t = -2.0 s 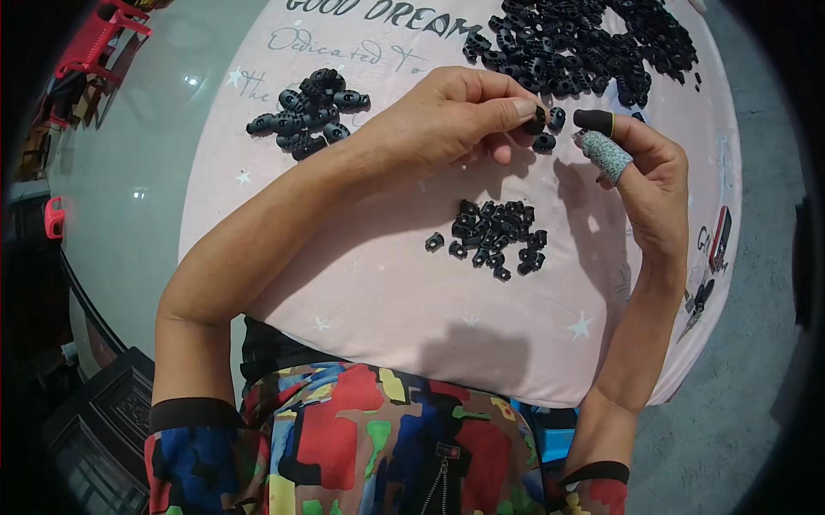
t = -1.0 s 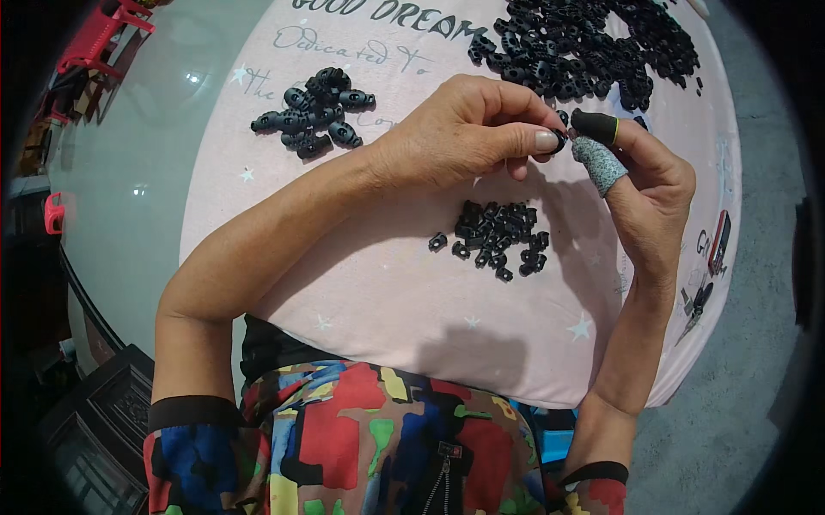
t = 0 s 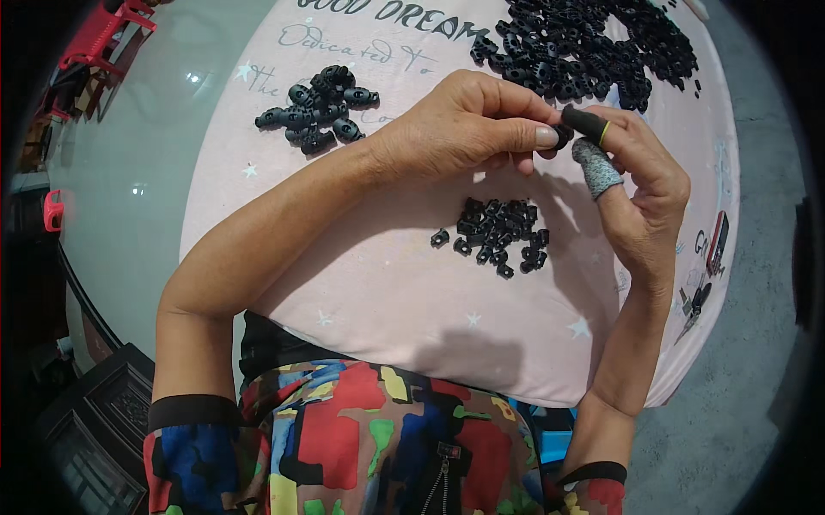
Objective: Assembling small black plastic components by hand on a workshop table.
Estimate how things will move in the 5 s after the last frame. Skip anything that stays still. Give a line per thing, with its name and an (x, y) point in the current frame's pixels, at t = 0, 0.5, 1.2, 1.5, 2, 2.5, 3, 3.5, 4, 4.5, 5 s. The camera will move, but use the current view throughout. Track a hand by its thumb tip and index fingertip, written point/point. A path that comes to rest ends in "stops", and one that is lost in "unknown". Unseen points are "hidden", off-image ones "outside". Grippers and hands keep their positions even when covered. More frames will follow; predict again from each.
black oval cord-lock shell: (562, 135) (503, 118) (497, 129) (517, 149) (523, 138) (522, 142) (523, 147) (526, 154) (525, 165) (528, 152) (531, 148)
small black plastic plunger: hidden hidden hidden (535, 158) (541, 142) (542, 144) (537, 147) (536, 153) (532, 160) (535, 148) (537, 147)
left hand: (554, 141)/(563, 135) (509, 121)/(509, 128) (499, 133)/(505, 137) (519, 152)/(531, 155) (519, 143)/(529, 144) (522, 149)/(532, 139) (517, 158)/(527, 148) (517, 161)/(527, 157) (510, 168)/(516, 163) (518, 155)/(528, 147) (524, 151)/(529, 146)
right hand: (598, 156)/(575, 118) (573, 156)/(571, 135) (535, 218)/(530, 198) (548, 181)/(544, 158) (541, 160)/(547, 130) (553, 158)/(546, 127) (549, 160)/(544, 132) (546, 162)/(545, 139) (546, 176)/(542, 153) (550, 165)/(548, 135) (553, 165)/(548, 140)

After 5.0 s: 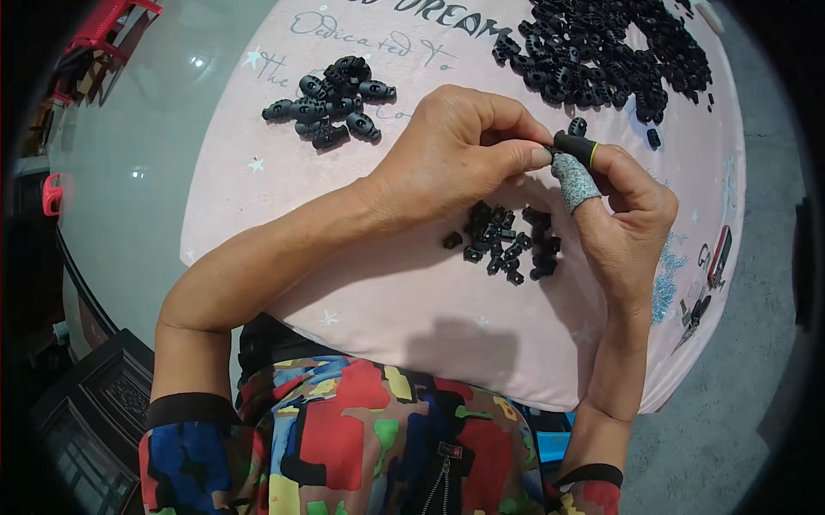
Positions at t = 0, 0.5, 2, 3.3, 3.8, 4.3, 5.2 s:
left hand: (543, 156)/(547, 151) (550, 149)/(552, 147) (559, 159)/(563, 185) (450, 76)/(439, 64) (370, 100)/(365, 42) (530, 116)/(556, 86) (478, 70)/(499, 60)
right hand: (570, 172)/(567, 147) (561, 185)/(568, 148) (560, 172)/(576, 132) (594, 157)/(601, 138) (595, 159)/(590, 134) (618, 153)/(616, 127) (638, 160)/(630, 128)

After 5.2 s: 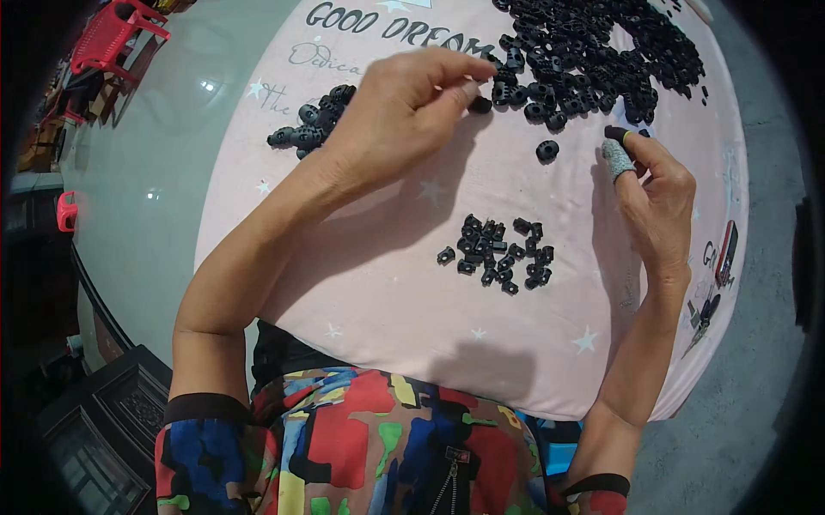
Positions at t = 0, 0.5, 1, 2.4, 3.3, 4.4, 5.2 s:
black oval cord-lock shell: (480, 104) (494, 126) (494, 126) (494, 126) (530, 129) (544, 123) (544, 123)
left hand: (461, 89)/(482, 77) (432, 84)/(448, 55) (367, 129)/(381, 89) (482, 66)/(484, 63) (525, 143)/(545, 120) (680, 42)/(667, 36) (531, 188)/(536, 174)
right hand: (629, 163)/(619, 131) (664, 189)/(660, 184) (677, 202)/(672, 195) (625, 180)/(611, 164) (589, 176)/(581, 160) (612, 180)/(599, 147) (611, 181)/(599, 170)

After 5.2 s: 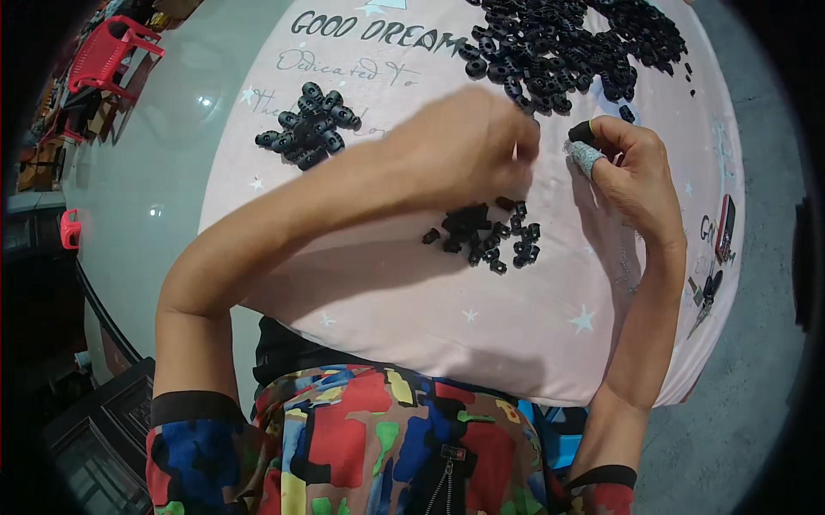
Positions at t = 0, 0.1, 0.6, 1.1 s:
black oval cord-lock shell: (528, 131) (528, 131) (532, 124) (513, 139)
left hand: (515, 168)/(519, 155) (508, 205)/(513, 190) (524, 130)/(523, 108) (515, 158)/(524, 129)
right hand: (595, 157)/(583, 148) (596, 160)/(584, 151) (587, 153)/(570, 142) (566, 148)/(555, 128)

